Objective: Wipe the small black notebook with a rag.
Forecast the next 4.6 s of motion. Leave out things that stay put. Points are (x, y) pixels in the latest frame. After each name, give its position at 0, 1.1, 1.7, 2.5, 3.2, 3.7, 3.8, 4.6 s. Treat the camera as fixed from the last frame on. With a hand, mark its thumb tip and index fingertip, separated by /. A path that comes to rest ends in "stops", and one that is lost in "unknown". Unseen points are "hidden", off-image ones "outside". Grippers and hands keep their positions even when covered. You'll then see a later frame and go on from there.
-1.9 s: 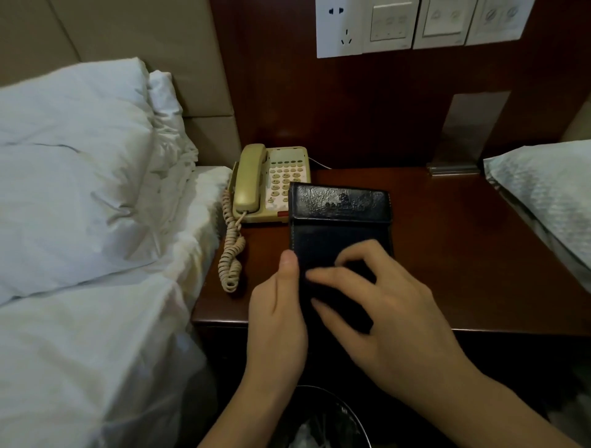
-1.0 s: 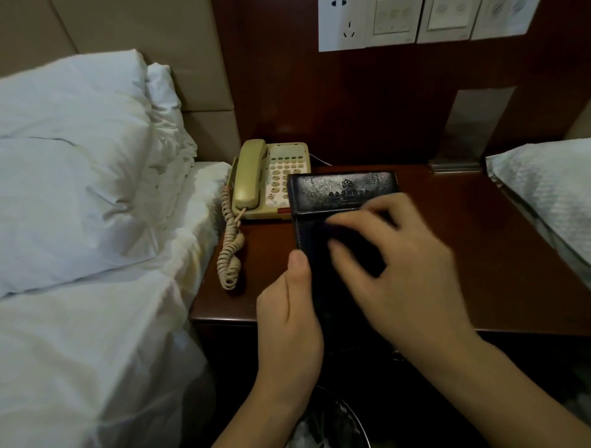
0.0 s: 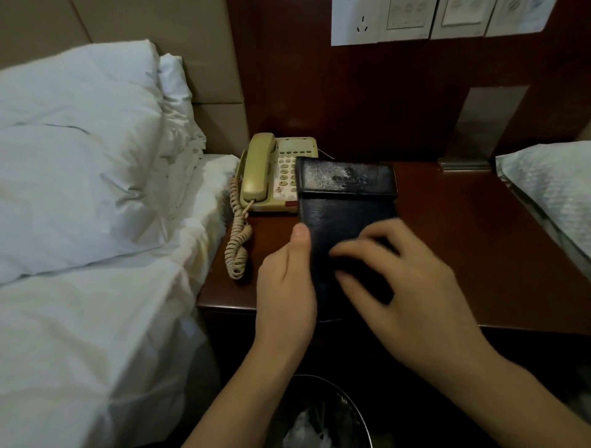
small black notebook: (349, 231) (340, 230) (346, 236) (358, 246) (361, 228) (363, 258) (368, 261) (388, 289)
black rag: (368, 277) (359, 314) (376, 315) (420, 252) (453, 266) (455, 283) (457, 271) (471, 286)
left hand: (302, 221)/(336, 245) (289, 221)/(319, 251) (301, 224)/(321, 257) (308, 238)/(344, 255) (314, 227)/(353, 244) (342, 218)/(319, 185) (349, 220)/(331, 187) (316, 208)/(347, 223)
right hand: (341, 277)/(334, 251) (333, 313)/(323, 286) (346, 322)/(332, 298) (389, 235)/(412, 226) (412, 261)/(443, 243) (421, 277)/(434, 260) (423, 263)/(435, 249) (432, 281)/(452, 266)

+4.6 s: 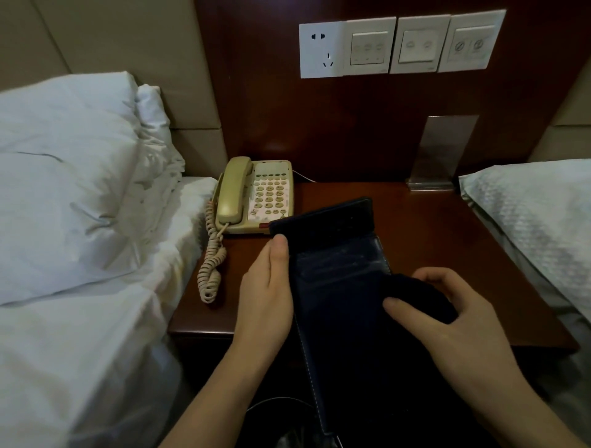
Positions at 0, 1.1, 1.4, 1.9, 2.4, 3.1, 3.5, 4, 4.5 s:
small black notebook: (346, 309) (333, 339) (333, 345) (340, 355) (345, 354) (330, 344) (338, 339) (343, 305) (340, 316)
black rag: (420, 305) (379, 263) (333, 266) (337, 268) (348, 274) (339, 304) (347, 298) (398, 279) (332, 277)
left hand: (280, 234)/(310, 246) (291, 253)/(319, 288) (293, 263)/(327, 278) (299, 263)/(330, 287) (298, 261)/(323, 294) (276, 257)/(307, 282) (281, 247)/(316, 261) (294, 261)/(327, 264) (302, 282)/(338, 280)
right hand: (385, 301)/(404, 285) (367, 253)/(359, 229) (311, 269)/(301, 241) (311, 267)/(310, 239) (326, 273)/(325, 248) (313, 306)/(307, 281) (322, 294)/(316, 269) (370, 270)/(377, 256) (308, 283)/(295, 255)

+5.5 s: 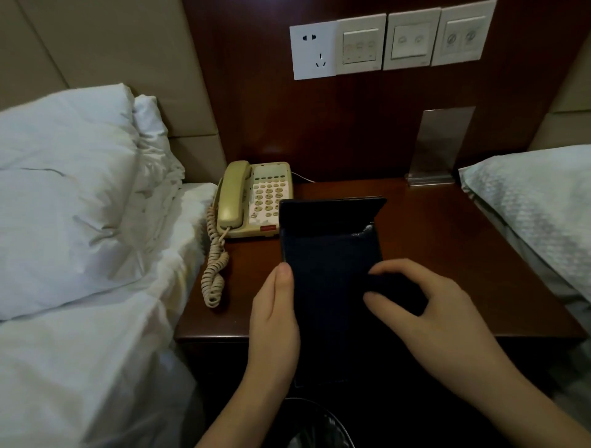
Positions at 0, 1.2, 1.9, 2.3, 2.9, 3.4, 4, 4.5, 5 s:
small black notebook: (337, 291) (314, 289) (332, 316) (327, 306) (330, 326) (322, 317) (338, 334) (335, 327) (339, 291)
black rag: (399, 294) (366, 309) (394, 306) (427, 284) (350, 267) (374, 258) (336, 272) (334, 267) (394, 267)
left hand: (286, 263)/(318, 266) (335, 243)/(292, 240) (268, 238)/(316, 255) (270, 241)/(308, 254) (275, 252)/(315, 262) (264, 253)/(300, 261) (297, 266)/(336, 255) (285, 261)/(335, 269) (288, 234)/(327, 241)
right hand: (362, 292)/(362, 276) (359, 289)/(346, 263) (379, 268)/(373, 263) (413, 248)/(420, 221) (331, 272)/(327, 242) (354, 249)/(355, 229) (314, 269)/(313, 240) (318, 261)/(313, 231) (374, 237)/(381, 216)

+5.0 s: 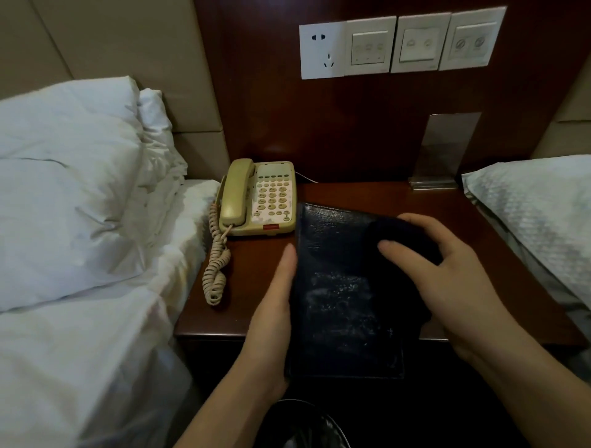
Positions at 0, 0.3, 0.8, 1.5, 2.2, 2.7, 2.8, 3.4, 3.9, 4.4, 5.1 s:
small black notebook: (344, 291) (351, 292) (346, 305) (340, 264) (336, 259) (344, 259) (337, 250) (340, 253) (323, 252) (351, 265) (344, 269)
black rag: (402, 268) (391, 258) (359, 261) (339, 304) (382, 270) (381, 253) (347, 306) (322, 296) (390, 285) (406, 238) (423, 312)
left hand: (295, 233)/(333, 240) (306, 251)/(358, 284) (291, 256)/(335, 278) (301, 252)/(333, 269) (302, 261)/(330, 257) (304, 259)/(346, 263) (292, 255)/(337, 263) (274, 260)/(336, 272) (302, 258)/(319, 253) (333, 277)/(345, 266) (322, 278)/(336, 264)
right hand: (382, 237)/(390, 217) (372, 247)/(373, 224) (342, 251)/(338, 222) (312, 316)/(307, 282) (365, 269)/(366, 243) (367, 246)/(372, 218) (321, 310)/(319, 274) (299, 294)/(290, 263) (371, 287)/(370, 261) (392, 206)/(396, 197) (397, 294)/(403, 287)

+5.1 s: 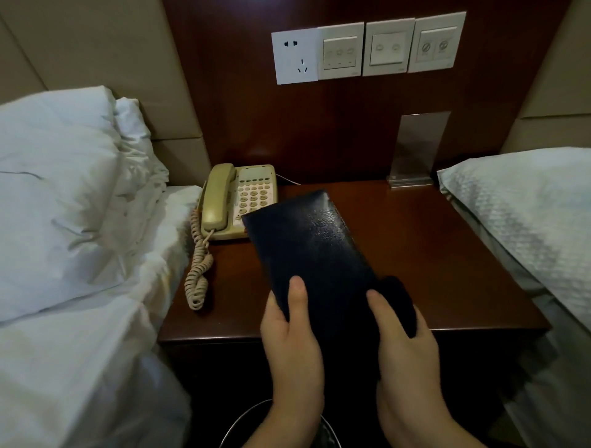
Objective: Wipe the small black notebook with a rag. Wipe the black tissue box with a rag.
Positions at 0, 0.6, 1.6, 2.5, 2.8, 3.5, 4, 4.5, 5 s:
small black notebook: (319, 268) (322, 264) (330, 288) (404, 217) (424, 214) (429, 212) (428, 213) (431, 202) (431, 202)
black rag: (392, 305) (394, 267) (413, 279) (458, 221) (516, 228) (519, 224) (522, 223) outside hidden
left hand: (297, 278)/(311, 264) (309, 274)/(319, 260) (320, 252)/(333, 255) (377, 176)/(390, 191) (409, 184)/(402, 182) (414, 188)/(392, 173) (419, 190)/(398, 178) outside outside
right hand: (368, 290)/(374, 282) (374, 242)/(378, 230) (388, 262)/(392, 248) (447, 202)/(447, 195) (527, 192)/(525, 193) (525, 193)/(524, 192) (530, 193)/(527, 190) outside unknown

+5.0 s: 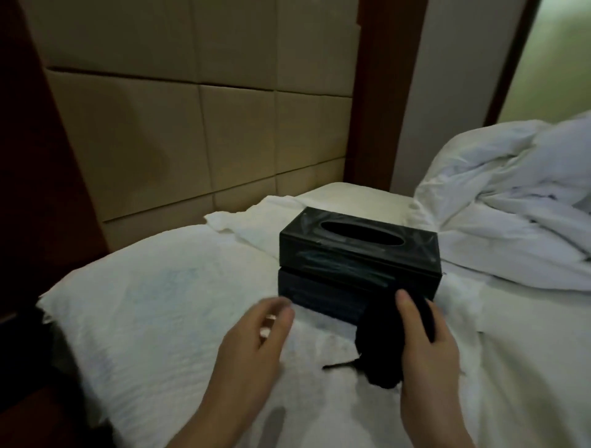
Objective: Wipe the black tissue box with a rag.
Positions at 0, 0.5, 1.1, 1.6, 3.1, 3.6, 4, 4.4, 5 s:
black rag: (386, 337) (418, 319) (378, 321) outside outside outside hidden hidden hidden
black tissue box: (358, 251) (355, 255) (290, 254) outside outside outside outside outside outside
left hand: (288, 302)/(294, 299) (300, 229)/(290, 243) (201, 253)/(207, 265) unknown
right hand: (398, 290)/(397, 288) (428, 278)/(429, 275) (386, 278)/(386, 268) outside unknown

